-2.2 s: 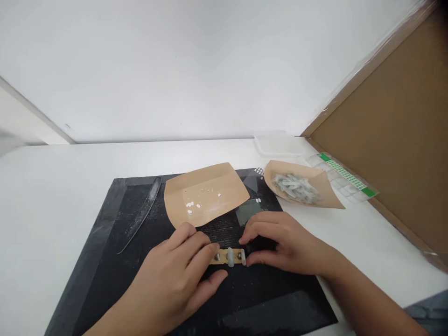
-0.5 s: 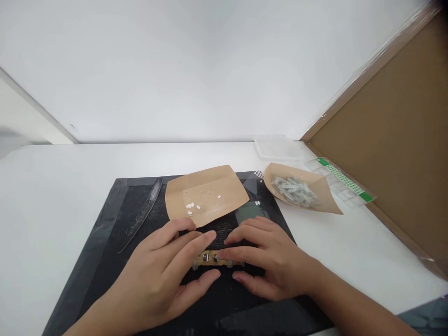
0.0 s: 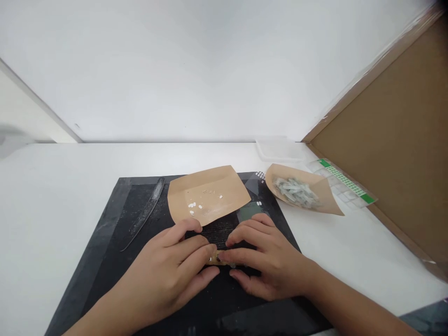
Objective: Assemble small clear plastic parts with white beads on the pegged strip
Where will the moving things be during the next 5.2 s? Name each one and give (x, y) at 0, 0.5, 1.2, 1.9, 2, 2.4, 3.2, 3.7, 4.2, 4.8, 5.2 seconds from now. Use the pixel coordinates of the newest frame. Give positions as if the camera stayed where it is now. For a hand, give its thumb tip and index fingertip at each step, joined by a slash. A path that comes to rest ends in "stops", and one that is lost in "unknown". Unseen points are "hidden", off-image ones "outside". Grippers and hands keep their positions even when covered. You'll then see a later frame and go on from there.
clear plastic nail tip: hidden hidden hidden hidden hidden hidden hidden (234, 227) (227, 230) (217, 236) (214, 242)
left hand: (216, 263)/(219, 255) (218, 265)/(221, 258) (183, 237)/(198, 224) (188, 238)/(199, 235) (187, 237)/(198, 234) (186, 242)/(198, 235) (187, 237)/(203, 228) (204, 244)/(222, 234) (220, 248)/(229, 238) (209, 245)/(221, 243) (210, 246)/(210, 250)
right hand: (234, 269)/(222, 258) (232, 264)/(231, 258) (288, 180)/(284, 169) (280, 187)/(276, 183) (281, 187)/(277, 184) (278, 185)/(277, 185) (278, 182)/(276, 189) (239, 228)/(241, 232) (222, 242)/(229, 242) (216, 246)/(219, 236) (218, 248)/(217, 248)

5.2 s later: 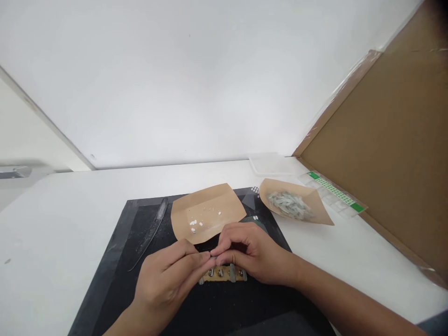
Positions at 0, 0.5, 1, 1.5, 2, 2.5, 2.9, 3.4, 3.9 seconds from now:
black nail file: (150, 234) (150, 234) (155, 226) (134, 225) (183, 225) (192, 241) (192, 234) (185, 230) (186, 232)
clear plastic nail tip: (212, 255) (233, 205) (234, 208) (240, 213) (231, 218) (220, 213) (216, 214) (210, 209) (208, 210)
left hand: (209, 259)/(209, 263) (156, 222)/(148, 221) (160, 225)/(154, 228) (145, 213)/(145, 216) (193, 214)/(192, 203) (206, 230)/(211, 223) (206, 228)/(212, 226) (198, 225)/(203, 237) (199, 226)/(195, 253)
right hand: (216, 260)/(215, 260) (237, 208)/(232, 205) (237, 209)/(234, 212) (244, 214)/(242, 216) (235, 222)/(231, 222) (224, 213)/(223, 217) (220, 216)/(224, 227) (212, 214)/(217, 227) (211, 215)/(214, 226)

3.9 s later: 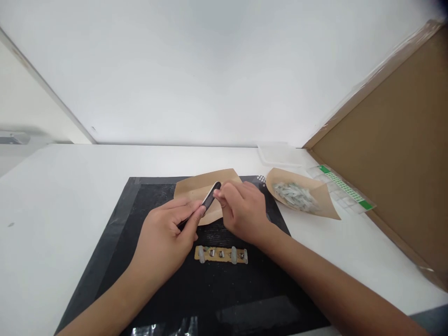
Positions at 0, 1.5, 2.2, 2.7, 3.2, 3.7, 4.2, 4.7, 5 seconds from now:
clear plastic nail tip: (215, 193) (210, 202) (208, 204) (209, 204) (214, 199) (218, 191) (214, 195) (223, 194) (225, 195)
left hand: (205, 208)/(199, 235) (202, 209)/(197, 234) (204, 209)/(196, 237) (204, 209)/(200, 234) (202, 210)/(200, 232) (203, 211)/(197, 237) (203, 209)/(201, 229) (201, 204)/(205, 206) (203, 206)/(207, 207)
right hand: (217, 199)/(220, 210) (217, 196)/(222, 208) (218, 198)/(221, 210) (220, 198)/(221, 209) (221, 197)/(222, 210) (221, 196)/(223, 208) (219, 198)/(222, 211) (224, 195)/(228, 200) (227, 193)/(231, 197)

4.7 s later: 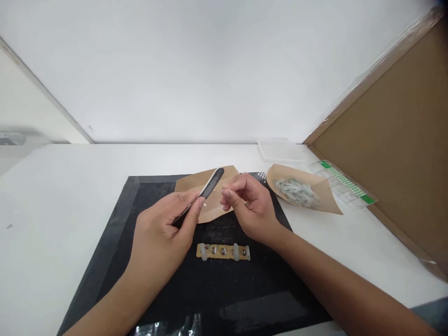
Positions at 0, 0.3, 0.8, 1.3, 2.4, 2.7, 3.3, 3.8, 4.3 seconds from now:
black nail file: (198, 199) (199, 200) (203, 202) (199, 199) (205, 206) (206, 206) (201, 208) stops
clear plastic nail tip: (224, 190) (226, 191) (233, 187) (230, 193) (220, 196) (220, 196) (215, 200) (211, 202) (211, 199)
left hand: (202, 201)/(205, 202) (204, 203)/(208, 204) (209, 204)/(215, 188) (205, 202)/(207, 187) (210, 210)/(216, 197) (209, 209)/(215, 198) (205, 208)/(216, 199) (203, 207)/(214, 202) (204, 207)/(213, 201)
right hand: (225, 191)/(229, 196) (228, 189)/(232, 193) (232, 186)/(235, 193) (233, 190)/(235, 191) (225, 201)/(224, 202) (226, 197)/(228, 207) (222, 195)/(227, 210) (221, 195)/(225, 209) (221, 192)/(227, 207)

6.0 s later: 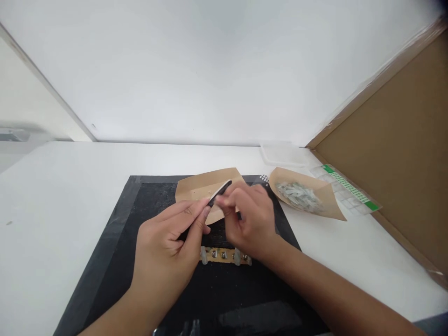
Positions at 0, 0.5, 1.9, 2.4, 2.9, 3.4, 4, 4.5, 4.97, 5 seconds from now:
black nail file: (206, 207) (205, 207) (202, 207) (204, 208) (204, 207) (203, 207) (144, 197) (144, 200) (144, 205) (144, 205)
clear plastic nail tip: (216, 199) (222, 188) (214, 201) (219, 196) (216, 199) (214, 200) (228, 197) (222, 204) (216, 218) (217, 218)
left hand: (206, 211)/(216, 203) (205, 210)/(215, 204) (205, 211)/(211, 198) (206, 212)/(216, 202) (204, 213)/(216, 203) (202, 210)/(213, 201) (156, 190)/(159, 187) (192, 199)/(196, 197) (214, 222)/(219, 219) (214, 223)/(219, 220)
right hand: (222, 197)/(228, 213) (225, 194)/(228, 209) (218, 202)/(220, 201) (224, 198)/(224, 207) (222, 199)/(223, 215) (222, 198)/(223, 212) (232, 198)/(236, 196) (222, 207)/(229, 209) (218, 216)/(226, 223) (218, 217)/(226, 223)

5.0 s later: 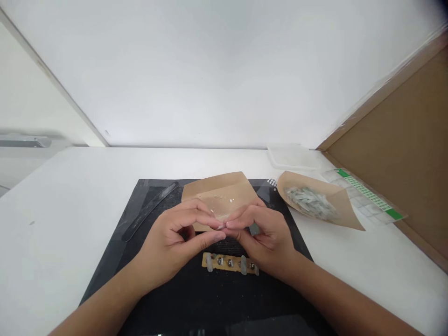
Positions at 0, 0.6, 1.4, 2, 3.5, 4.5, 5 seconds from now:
left hand: (220, 231)/(225, 227) (214, 224)/(221, 227) (201, 216)/(207, 220) (205, 215)/(208, 216) (220, 230)/(227, 229) (229, 244)/(230, 251) (220, 238)/(228, 243)
right hand: (224, 224)/(232, 232) (226, 227)/(233, 237) (226, 227)/(239, 231) (228, 223)/(241, 226) (220, 243)/(228, 225) (224, 268)/(234, 248) (232, 298)/(241, 260)

